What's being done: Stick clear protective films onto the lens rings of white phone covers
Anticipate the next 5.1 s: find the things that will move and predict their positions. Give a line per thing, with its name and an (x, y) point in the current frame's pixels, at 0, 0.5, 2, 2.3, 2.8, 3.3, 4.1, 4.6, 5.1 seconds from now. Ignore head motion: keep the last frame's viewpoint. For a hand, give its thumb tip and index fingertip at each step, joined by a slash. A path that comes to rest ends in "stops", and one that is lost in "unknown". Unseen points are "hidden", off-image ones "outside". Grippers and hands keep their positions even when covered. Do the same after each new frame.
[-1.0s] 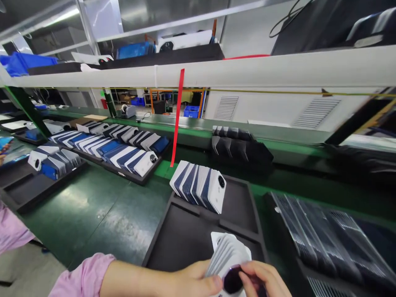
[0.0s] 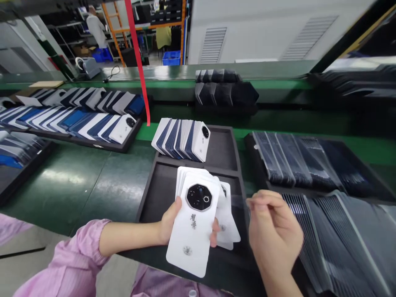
white phone cover: (192, 224) (193, 224) (192, 222) (193, 222) (193, 222) (193, 220) (197, 235) (196, 231) (197, 231)
clear protective film: (247, 210) (226, 197) stops
left hand: (177, 195)/(216, 227) (176, 201)/(216, 233) (176, 200)/(215, 231) (176, 201)/(216, 231) (175, 201)/(216, 227) (177, 198)/(217, 227) (177, 221)/(226, 250) (177, 210)/(225, 244) (180, 211)/(224, 240)
right hand: (254, 200)/(252, 206) (233, 193)/(235, 192) (231, 196)/(234, 190) (230, 196)/(234, 192) (230, 196)/(232, 191) (230, 197)/(233, 192) (232, 198)/(234, 193) stops

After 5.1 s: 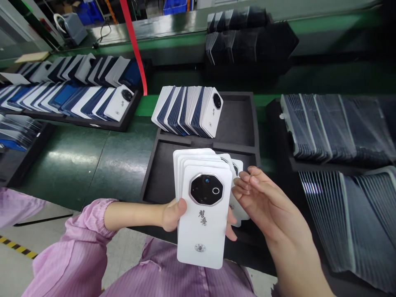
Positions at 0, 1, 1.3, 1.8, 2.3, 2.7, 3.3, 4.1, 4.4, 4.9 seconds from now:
stack of white phone covers: (200, 204) (199, 202) (203, 210) (202, 209) (204, 208) (194, 182) (195, 185) (206, 205) stops
white phone cover: (203, 216) (201, 211) (203, 216) (205, 218) (207, 214) (228, 200) (236, 181) (243, 197) stops
white phone cover: hidden hidden hidden hidden hidden (197, 187) (196, 188) (206, 210) stops
clear protective film: (236, 177) (238, 177) (251, 190) (229, 195) (222, 192) hidden hidden hidden hidden hidden
left hand: (182, 197)/(235, 224) (182, 185)/(232, 222) (197, 178)/(227, 229) (202, 184)/(229, 222) (205, 185)/(229, 219) (214, 195)/(213, 184) (180, 168)/(214, 184) (211, 190)/(225, 220) (212, 192)/(225, 222) (208, 193)/(227, 222)
right hand: (246, 179)/(250, 174) (248, 177)/(251, 170) (258, 181)/(269, 170) (236, 194)/(245, 180) (228, 190)/(235, 176) (225, 188)/(231, 179) (233, 180)/(260, 151) (229, 187)/(228, 186) (233, 187)/(235, 187) (235, 190)/(236, 198)

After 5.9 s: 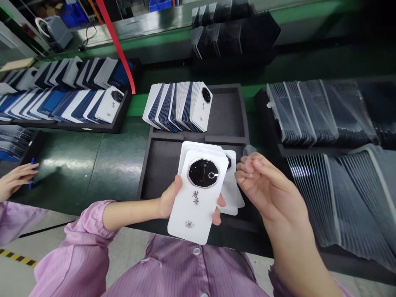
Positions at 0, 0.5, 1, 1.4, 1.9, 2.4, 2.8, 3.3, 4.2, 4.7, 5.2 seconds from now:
stack of white phone covers: (196, 190) (196, 190) (201, 197) (201, 197) (200, 197) (195, 182) (183, 176) (191, 182) (201, 198) (198, 193) (195, 189)
white phone cover: (196, 196) (196, 197) (201, 201) (201, 201) (201, 202) (216, 205) (265, 174) (227, 180) (232, 182) stops
white phone cover: hidden hidden hidden hidden hidden (197, 187) (186, 179) (192, 187) (201, 204) (198, 198) (195, 194)
clear protective film: (249, 152) (250, 152) (226, 178) (218, 182) (216, 184) hidden hidden hidden hidden hidden hidden
clear protective film: hidden hidden hidden hidden hidden hidden hidden hidden (217, 189) (229, 188) (251, 158)
left hand: (178, 175)/(223, 205) (179, 175)/(223, 204) (193, 178)/(223, 208) (197, 178)/(224, 213) (198, 179)/(224, 213) (212, 197)/(213, 183) (178, 171)/(201, 171) (179, 171)/(214, 187) (208, 193)/(220, 206) (188, 179)/(223, 205) (179, 175)/(222, 197)
right hand: (250, 162)/(255, 164) (247, 162)/(255, 160) (234, 175)/(247, 166) (227, 181)/(241, 166) (223, 183)/(238, 163) (219, 180)/(230, 167) (306, 162)/(321, 163) (229, 165)/(232, 149) (223, 179)/(226, 180) (234, 189)/(236, 199) (252, 159)/(257, 167)

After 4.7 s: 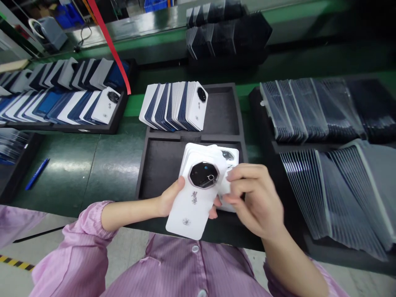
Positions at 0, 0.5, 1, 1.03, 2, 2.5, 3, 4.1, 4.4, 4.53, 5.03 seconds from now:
stack of white phone covers: (194, 191) (191, 187) (192, 187) (192, 187) (190, 186) (196, 193) (196, 194) (196, 194) (198, 195) (199, 193) (186, 180)
white phone cover: (194, 196) (192, 192) (192, 193) (192, 193) (190, 190) (197, 197) (197, 198) (196, 199) (198, 200) (203, 200) (210, 187)
clear protective film: (223, 185) (245, 155) (240, 156) (241, 157) (240, 158) (213, 177) (211, 179) (210, 179) (210, 179) (209, 179) hidden
left hand: (183, 177)/(218, 202) (175, 174)/(217, 194) (176, 177)/(219, 196) (176, 177)/(219, 196) (174, 168)/(214, 191) (187, 171)/(218, 206) (186, 172)/(219, 207) (187, 173)/(220, 207) (193, 178)/(222, 200) (200, 189)/(221, 193) (202, 185)/(205, 180)
right hand: (229, 185)/(231, 195) (246, 156)/(251, 164) (241, 160)/(247, 157) (242, 161)/(247, 157) (240, 162)/(244, 155) (223, 174)/(237, 158) (221, 175)/(234, 159) (219, 179)/(235, 162) (216, 177)/(229, 160) (218, 175)/(235, 153) (225, 171)/(233, 169)

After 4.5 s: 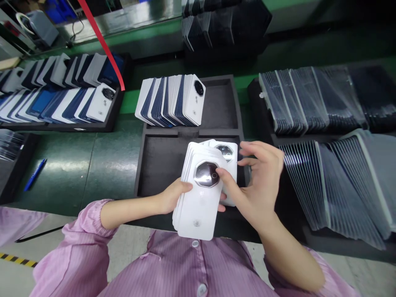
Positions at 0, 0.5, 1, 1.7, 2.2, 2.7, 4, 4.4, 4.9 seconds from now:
stack of white phone covers: (197, 189) (184, 176) (176, 169) (196, 191) (196, 190) (196, 191) (190, 180) stops
white phone cover: (201, 196) (208, 182) (225, 169) (225, 175) stops
white phone cover: hidden (184, 180) (179, 172) (196, 196) (197, 195) (197, 195) (190, 185) stops
clear protective film: hidden hidden hidden (211, 179) (210, 180) (210, 181) (242, 147) (240, 148) (239, 151)
left hand: (198, 185)/(219, 188) (199, 181)/(203, 175) (170, 165)/(193, 163) (191, 175)/(216, 201) (194, 179)/(216, 199) (194, 180)/(216, 202) (171, 170)/(213, 183) stops
right hand: (216, 170)/(233, 147) (222, 166)/(231, 164) (235, 157)/(256, 132) (217, 171)/(215, 169) (218, 171)/(218, 172) (218, 173)/(216, 173) (242, 154)/(246, 152) (240, 155)/(241, 151) (237, 157)/(243, 150)

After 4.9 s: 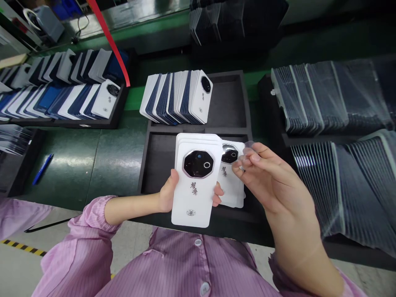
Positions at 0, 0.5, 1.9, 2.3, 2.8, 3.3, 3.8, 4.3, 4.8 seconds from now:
stack of white phone covers: (195, 180) (196, 181) (200, 191) (192, 177) (182, 166) (195, 176) (200, 191) (201, 191) (193, 180)
white phone cover: (195, 185) (196, 186) (201, 195) (211, 192) (254, 157) (227, 172) (230, 174) stops
clear protective film: (247, 150) (246, 155) (215, 175) hidden hidden hidden hidden hidden hidden
clear protective film: hidden hidden hidden hidden hidden hidden (218, 180) (217, 180) (266, 152)
left hand: (176, 168)/(218, 184) (179, 164)/(221, 187) (196, 169)/(223, 198) (210, 183)/(212, 179) (180, 158)/(199, 162) (182, 163)/(215, 182) (201, 180)/(221, 204) (201, 181)/(221, 201) (176, 167)/(218, 184)
right hand: (245, 156)/(252, 150) (248, 156)/(256, 147) (220, 171)/(229, 152) (213, 174)/(223, 157) (266, 152)/(309, 135) (230, 158)/(234, 143) (220, 173)/(222, 171) (223, 171)/(223, 177) (266, 153)/(277, 154)

